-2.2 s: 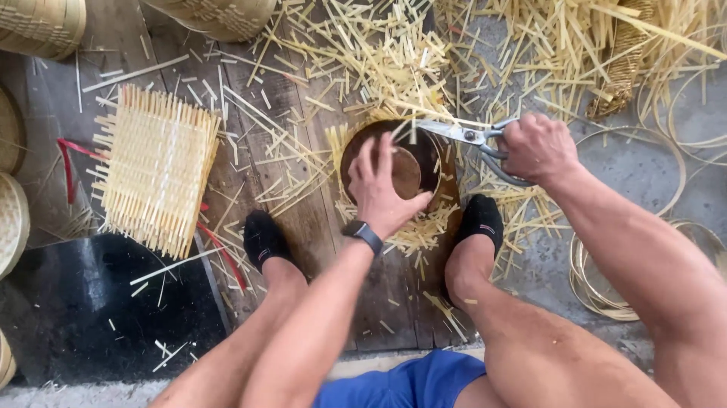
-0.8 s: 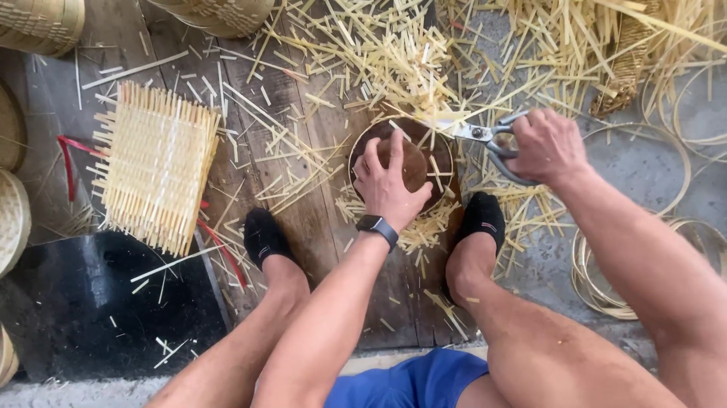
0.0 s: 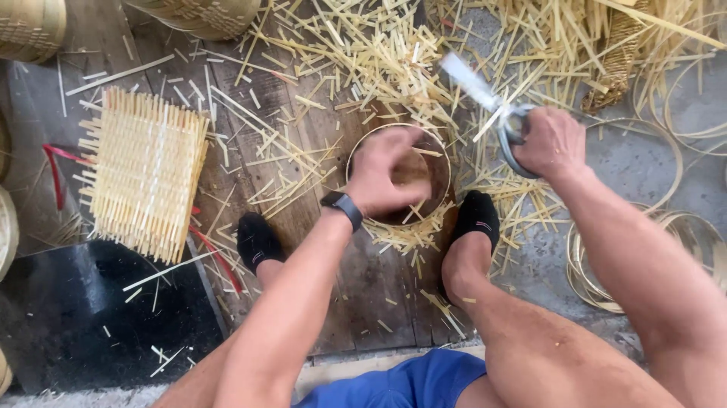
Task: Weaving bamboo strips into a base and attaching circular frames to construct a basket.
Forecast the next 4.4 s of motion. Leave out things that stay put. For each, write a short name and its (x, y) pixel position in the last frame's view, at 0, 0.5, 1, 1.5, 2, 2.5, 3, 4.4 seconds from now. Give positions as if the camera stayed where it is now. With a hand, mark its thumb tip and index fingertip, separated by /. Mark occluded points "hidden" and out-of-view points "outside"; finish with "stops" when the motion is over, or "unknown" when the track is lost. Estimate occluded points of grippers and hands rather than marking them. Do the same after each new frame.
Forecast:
metal scissors: (498, 108) (513, 104) stops
round dark wooden mold: (400, 175) (402, 181) (407, 176) (400, 167) (397, 165) (430, 168) (510, 142) (507, 152)
round woven bamboo tray: (399, 175) (403, 176) (407, 176) (400, 169) (396, 166) (395, 162) (377, 157) outside
left hand: (418, 185)/(415, 128) (422, 129)/(412, 128) (363, 164)/(361, 162) (362, 184)/(371, 182) (373, 191)/(373, 183) (362, 155)/(376, 143) (361, 144)/(343, 131) outside
right hand: (505, 142)/(530, 142) (447, 167)/(450, 165) (450, 189)/(458, 181) (450, 187)/(445, 181) (442, 191)/(449, 180) (438, 190)/(457, 139) (495, 150)/(542, 102) (493, 159)/(537, 108)

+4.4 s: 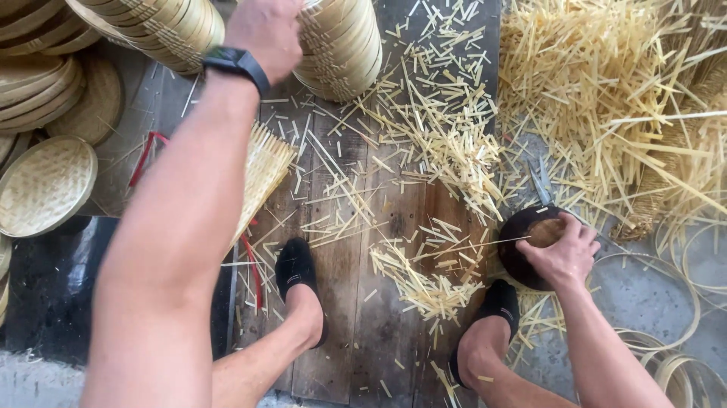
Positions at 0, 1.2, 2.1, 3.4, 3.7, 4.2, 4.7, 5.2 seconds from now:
round dark wooden mold: (536, 245) (432, 227) hidden hidden hidden hidden hidden hidden
square woven bamboo mat: (259, 170) (228, 175) (438, 217) (431, 236) stops
thin bamboo hoop: (641, 303) (641, 303) (641, 303) (539, 238) (532, 327) (518, 298) (492, 252) (476, 269)
left hand: (290, 20)/(296, 18) (239, 200)/(231, 188) (387, 222)/(366, 205) (477, 197)/(491, 194) (449, 193)/(464, 240) (428, 185)/(439, 250) (411, 185)/(410, 228) (422, 198)/(408, 222)
right hand: (522, 247)/(569, 215) (479, 243)/(474, 251) (474, 237)/(480, 226) (627, 260)/(634, 224) (477, 251)/(481, 239) (470, 244)/(488, 223) (555, 204)/(529, 207) (543, 204)/(553, 250)

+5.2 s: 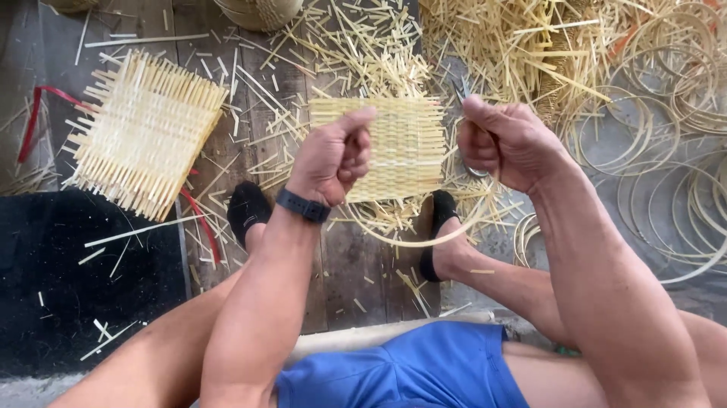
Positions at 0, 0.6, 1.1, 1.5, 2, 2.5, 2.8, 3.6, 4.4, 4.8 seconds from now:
square woven bamboo mat: (383, 148) (383, 148) (383, 148) (383, 148) (383, 148) (383, 148) (383, 148) (401, 123) (382, 104) (394, 119)
thin bamboo hoop: (418, 184) (390, 146) (374, 155) (377, 160) (375, 164) (376, 168) (383, 154) (387, 156) (374, 151) (382, 147)
left hand: (365, 111)/(355, 138) (316, 102)/(335, 105) (330, 154)/(326, 151) (332, 163)/(326, 160) (330, 169)/(326, 166) (336, 163)/(328, 158) (381, 100)/(380, 99) (372, 101)/(373, 108) (367, 101)/(368, 104) (377, 109)/(365, 99)
right hand: (475, 97)/(487, 137) (452, 103)/(440, 118) (421, 149)/(425, 141) (423, 151)/(427, 147) (421, 153)/(426, 146) (421, 157)/(428, 151) (382, 200)/(382, 201) (359, 204)/(367, 151) (386, 103)/(381, 107) (465, 78)/(454, 86)

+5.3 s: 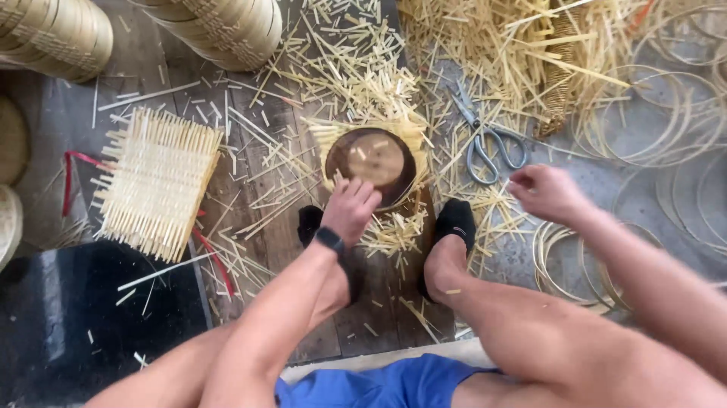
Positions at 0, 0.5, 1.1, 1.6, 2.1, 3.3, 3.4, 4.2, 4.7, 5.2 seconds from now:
metal scissors: (482, 134) (495, 142) (451, 142) (466, 142) (467, 144) (454, 136) (458, 143) (447, 134) (454, 137) (463, 142)
round dark wooden mold: (370, 167) (383, 154) (393, 162) (398, 164) (397, 168) (404, 171) (400, 173) stops
square woven bamboo mat: (369, 159) (386, 149) (393, 154) (399, 158) (399, 163) (401, 166) (397, 167) (395, 161) (396, 160) (398, 166)
left hand: (364, 199)/(374, 194) (410, 169)/(381, 119) (418, 172)/(388, 129) (410, 189)/(410, 137) (415, 194)/(410, 137) (418, 195)/(413, 128) (417, 194)/(410, 128) (414, 193)/(419, 141) (418, 189)/(411, 132) (415, 197)/(420, 147)
right hand: (512, 186)/(515, 177) (497, 174)/(511, 160) (459, 158)/(487, 143) (478, 151)/(499, 149) (493, 150)/(504, 150) (474, 152)/(496, 135) (481, 150)/(498, 140) (463, 147)/(487, 130) (472, 147)/(491, 138) (483, 149)/(500, 150)

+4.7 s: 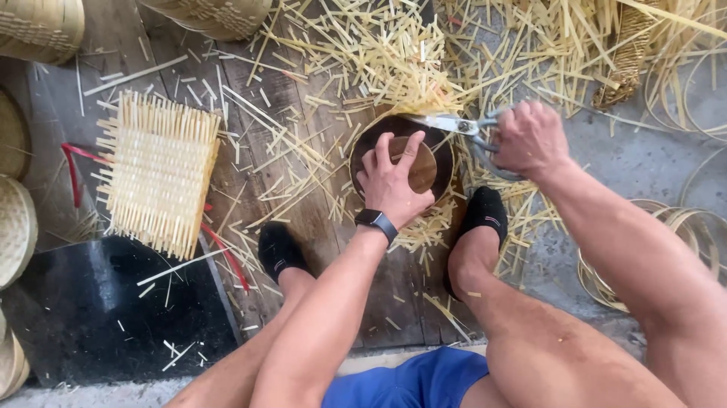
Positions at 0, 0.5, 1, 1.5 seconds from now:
metal scissors: (471, 128) (482, 132) (475, 130) (539, 97)
round dark wooden mold: (402, 165) (405, 169) (405, 173) (416, 172)
square woven bamboo mat: (402, 162) (405, 169) (405, 173) (415, 171)
left hand: (428, 193)/(418, 131) (423, 202)/(429, 148) (401, 219)/(436, 173) (401, 117)/(390, 112)
right hand: (493, 138)/(516, 127) (506, 138)/(527, 138) (511, 134)/(521, 132) (484, 154)/(490, 159)

